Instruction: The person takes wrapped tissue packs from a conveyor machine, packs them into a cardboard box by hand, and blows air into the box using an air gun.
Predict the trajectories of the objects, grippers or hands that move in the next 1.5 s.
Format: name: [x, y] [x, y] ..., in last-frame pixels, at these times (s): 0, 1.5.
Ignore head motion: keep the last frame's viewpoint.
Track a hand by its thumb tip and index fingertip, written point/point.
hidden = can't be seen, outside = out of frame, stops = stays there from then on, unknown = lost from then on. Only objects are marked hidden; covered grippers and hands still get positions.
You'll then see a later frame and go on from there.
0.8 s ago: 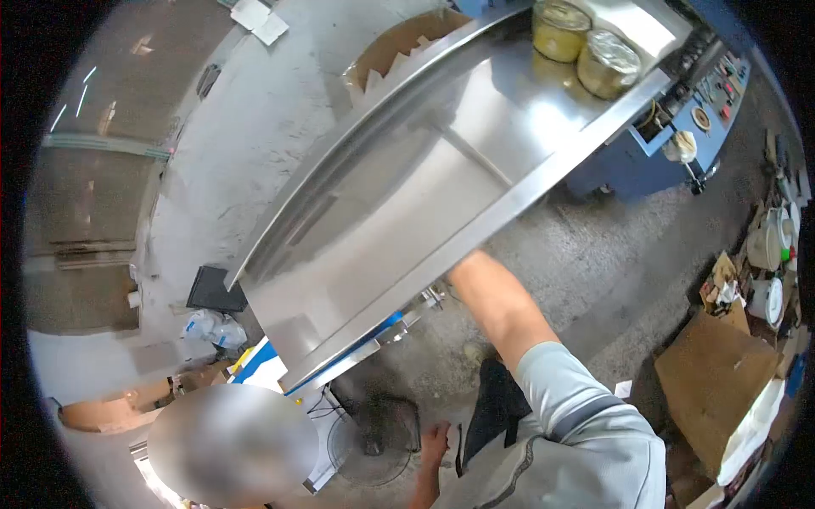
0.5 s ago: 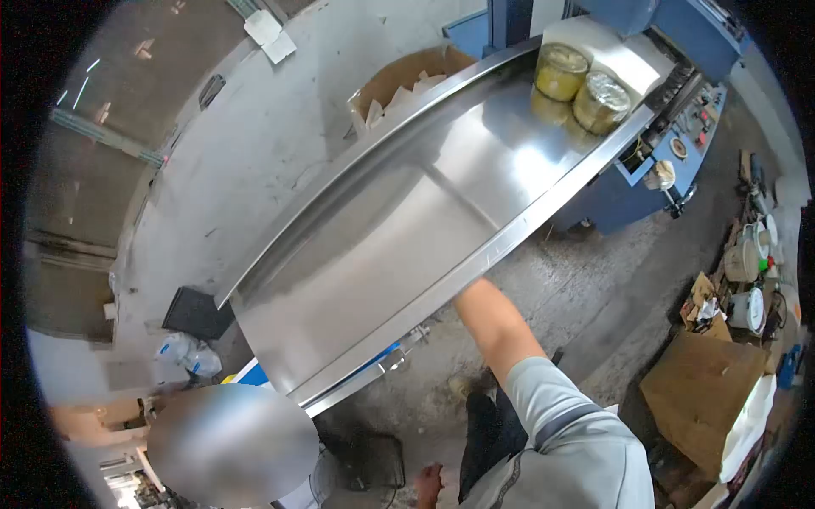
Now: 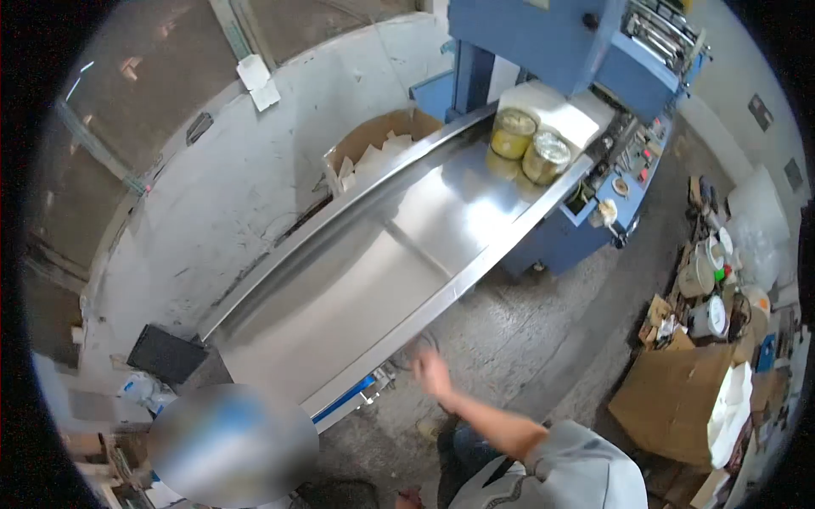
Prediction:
right hand: [411, 363]/[413, 356] outside

